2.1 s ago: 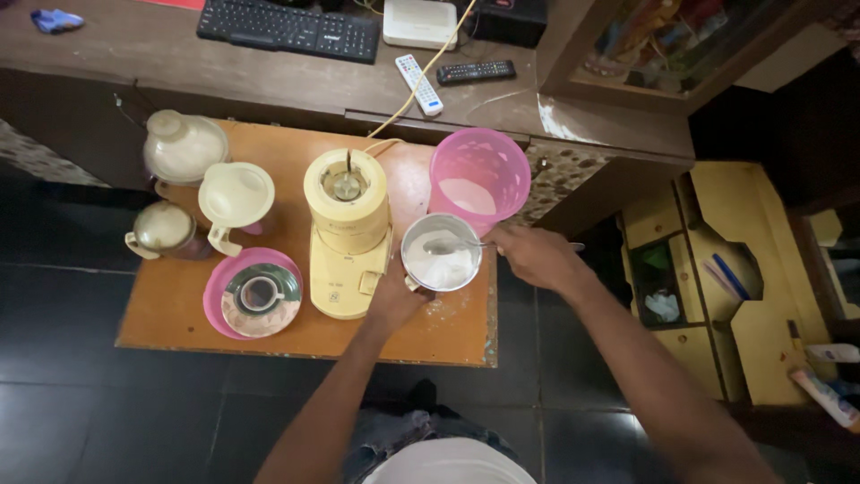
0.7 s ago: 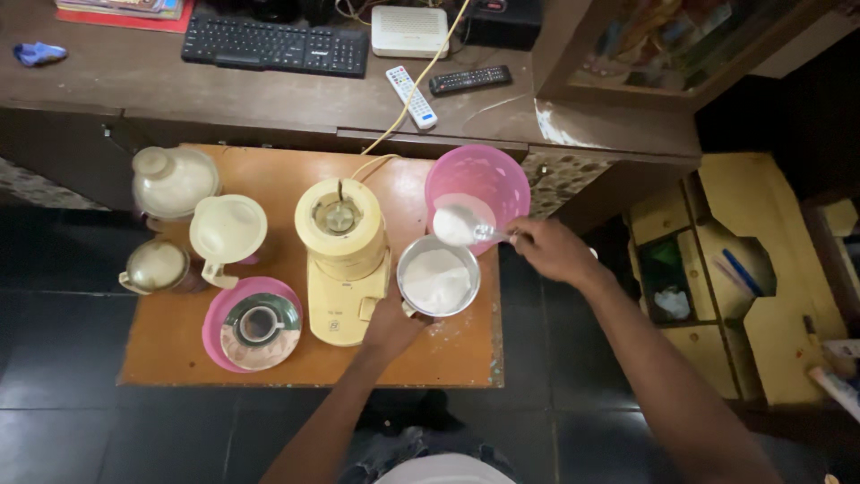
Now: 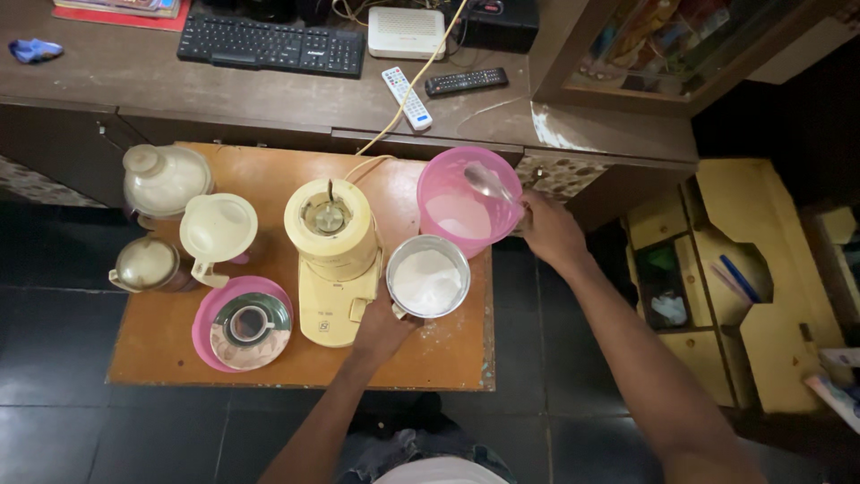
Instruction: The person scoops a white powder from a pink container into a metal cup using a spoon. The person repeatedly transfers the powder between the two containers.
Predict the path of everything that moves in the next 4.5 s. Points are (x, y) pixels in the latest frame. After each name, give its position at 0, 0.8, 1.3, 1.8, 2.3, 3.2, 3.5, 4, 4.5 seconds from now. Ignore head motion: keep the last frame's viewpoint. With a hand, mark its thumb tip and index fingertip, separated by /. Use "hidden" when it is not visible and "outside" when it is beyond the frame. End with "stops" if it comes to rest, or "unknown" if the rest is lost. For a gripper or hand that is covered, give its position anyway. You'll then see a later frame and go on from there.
long metal spoon: (511, 199) (459, 261) (462, 268) (450, 287) (437, 298) (510, 211) (507, 216) (472, 284) (457, 298)
left hand: (427, 313)/(389, 261) (419, 313)/(399, 259) (416, 310)/(388, 258) (415, 311)/(393, 261) (412, 314)/(388, 261) (414, 312)/(391, 260) (417, 313)/(393, 263) (438, 345)/(390, 286) (425, 323)/(382, 246)
right hand: (526, 211)/(522, 198) (467, 269)/(465, 262) (470, 278)/(473, 263) (462, 296)/(454, 285) (456, 305)/(452, 302) (526, 232)/(512, 210) (515, 243)/(510, 224) (489, 298)/(472, 282) (478, 306)/(461, 301)

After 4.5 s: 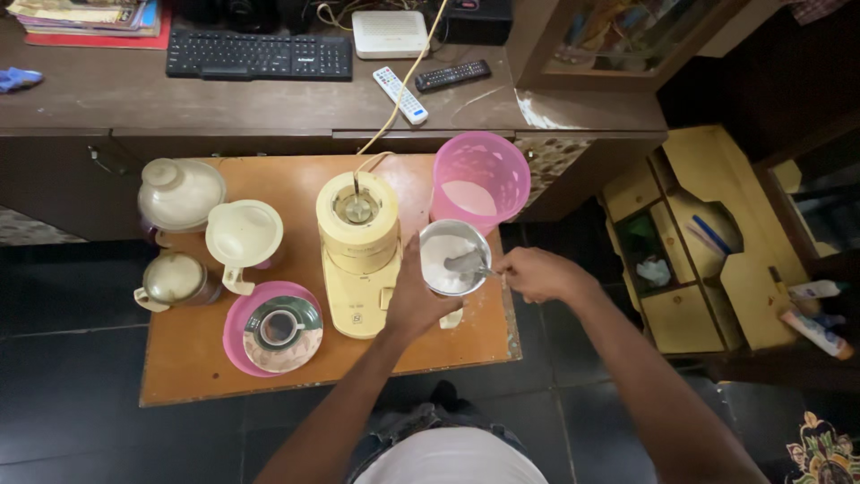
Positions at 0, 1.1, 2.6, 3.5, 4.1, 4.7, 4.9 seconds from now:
long metal spoon: (489, 272) (500, 261) (479, 267) (484, 284) (509, 226) (516, 216) (495, 245)
left hand: (464, 299)/(414, 231) (462, 297)/(408, 233) (458, 306)/(403, 248) (459, 309)/(401, 248) (460, 308)/(405, 248) stops
right hand: (511, 275)/(492, 274) (521, 277)/(515, 270) (506, 282)/(488, 267) (510, 299)/(498, 284) (531, 251)/(525, 234) (529, 241)/(523, 225) (522, 270)/(513, 252)

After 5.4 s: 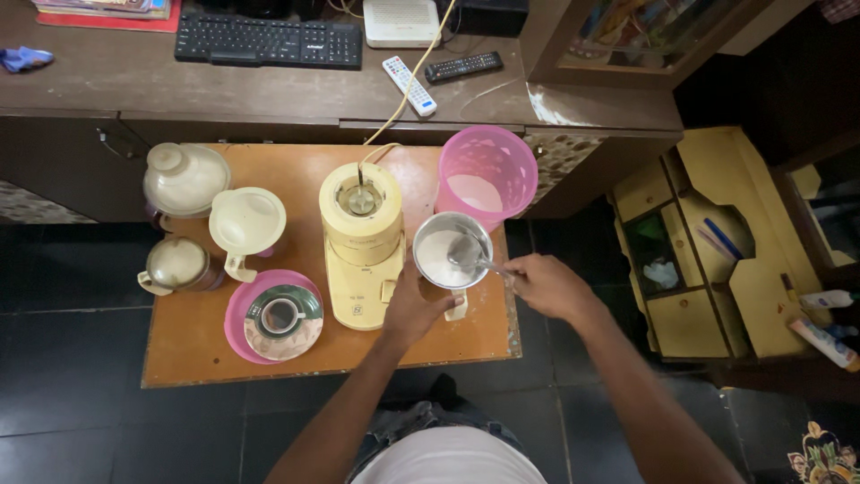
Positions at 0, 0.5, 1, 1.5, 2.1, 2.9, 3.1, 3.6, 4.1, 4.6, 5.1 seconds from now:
long metal spoon: (494, 268) (476, 273) (487, 268) (534, 212) (528, 225) (486, 263) (483, 272) (499, 264) (519, 222) (533, 202) (502, 261)
left hand: (461, 301)/(419, 241) (460, 302)/(413, 243) (461, 301)/(421, 238) (463, 300)/(420, 240) (454, 300)/(418, 246) (447, 300)/(417, 255) (450, 295)/(423, 248) (448, 297)/(417, 251) (449, 299)/(414, 260) (449, 295)/(418, 254) (446, 294)/(414, 247)
right hand: (509, 278)/(501, 271) (499, 283)/(484, 270) (517, 289)/(506, 274) (557, 243)/(555, 225) (550, 257)/(542, 237) (508, 274)/(493, 261) (503, 277)/(492, 268) (537, 280)/(527, 268) (554, 249)/(545, 235) (558, 234)/(557, 220) (536, 279)/(529, 269)

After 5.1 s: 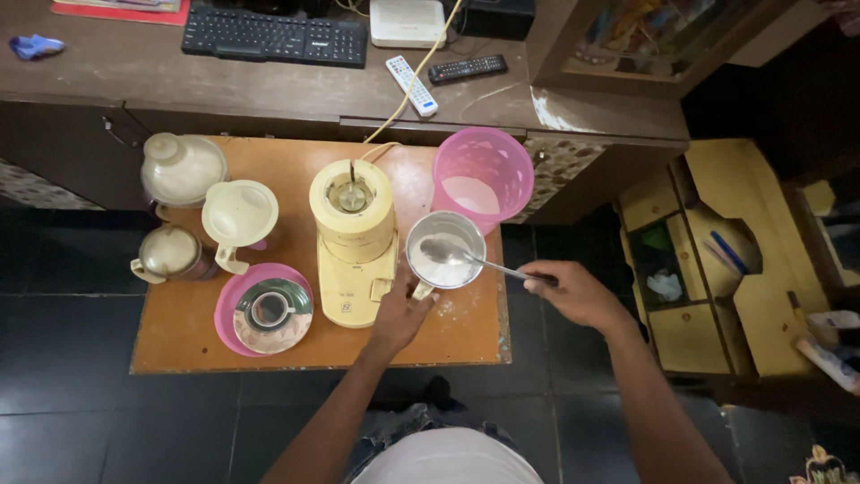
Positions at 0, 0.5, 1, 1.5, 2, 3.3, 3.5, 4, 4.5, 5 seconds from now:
long metal spoon: (490, 265) (483, 263) (479, 272) (510, 234) (526, 211) (475, 269) (479, 269) (460, 265) (476, 269) (513, 225)
left hand: (434, 296)/(404, 248) (430, 295)/(403, 254) (430, 296)/(403, 253) (433, 294)/(407, 251) (434, 295)/(406, 251) (428, 280)/(411, 255) (423, 280)/(405, 269) (423, 282)/(407, 244) (417, 280)/(400, 242) (416, 281)/(403, 244)
right hand: (523, 285)/(518, 275) (516, 266)/(504, 262) (516, 280)/(500, 273) (550, 256)/(540, 249) (543, 239)/(546, 228) (506, 280)/(487, 268) (507, 278)/(495, 269) (485, 279)/(474, 266) (515, 288)/(504, 280) (550, 254)/(536, 242)

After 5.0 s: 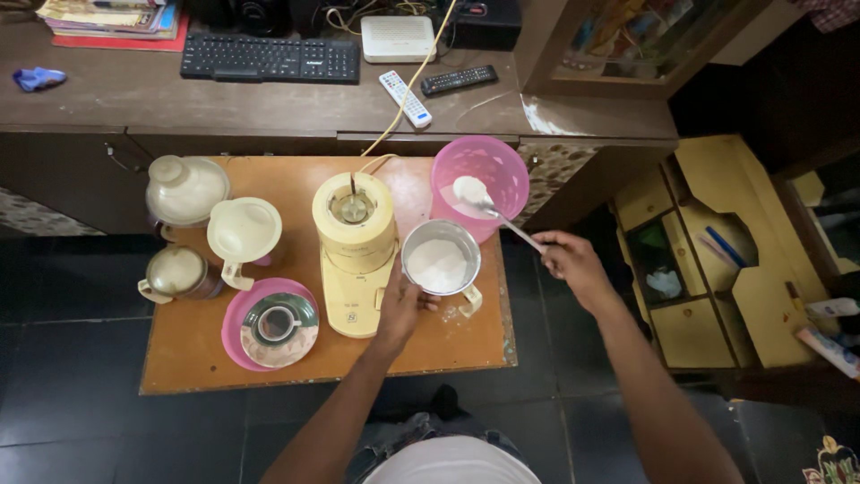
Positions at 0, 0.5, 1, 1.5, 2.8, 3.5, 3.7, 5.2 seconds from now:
long metal spoon: (509, 225) (507, 216) (481, 253) (462, 272) (524, 213) (502, 242) (482, 266) (459, 272)
right hand: (547, 251)/(533, 240) (540, 247)/(529, 242) (509, 266)/(496, 256) (487, 279)/(474, 269) (535, 238)/(539, 225) (533, 266)/(522, 265) (514, 283)/(507, 280) (482, 280)/(478, 273)

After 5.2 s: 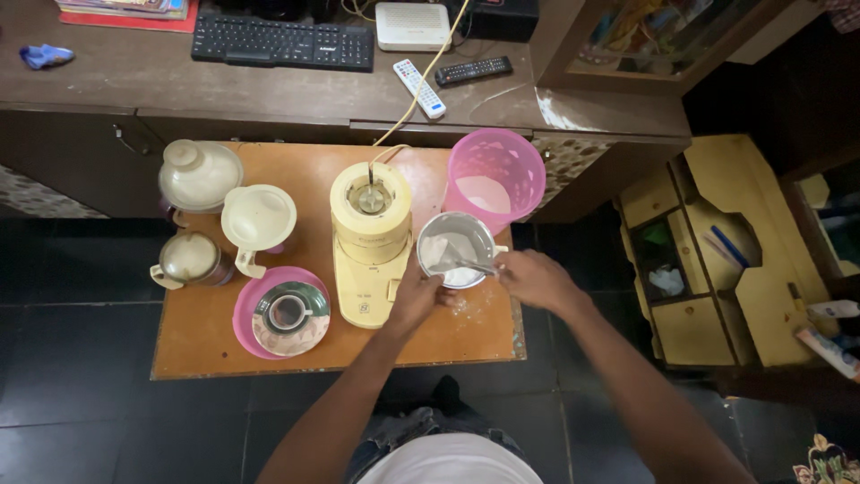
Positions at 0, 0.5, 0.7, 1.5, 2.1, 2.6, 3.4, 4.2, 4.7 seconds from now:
long metal spoon: (477, 266) (496, 265) (506, 259) (533, 211) (488, 254) (495, 264) (525, 229) (520, 228) (504, 265)
right hand: (501, 275)/(497, 267) (522, 286)/(516, 280) (530, 279)/(523, 273) (552, 241)/(546, 223) (514, 261)/(504, 258) (524, 272)/(512, 266) (553, 259)/(546, 252) (545, 255)/(535, 243) (525, 282)/(513, 268)

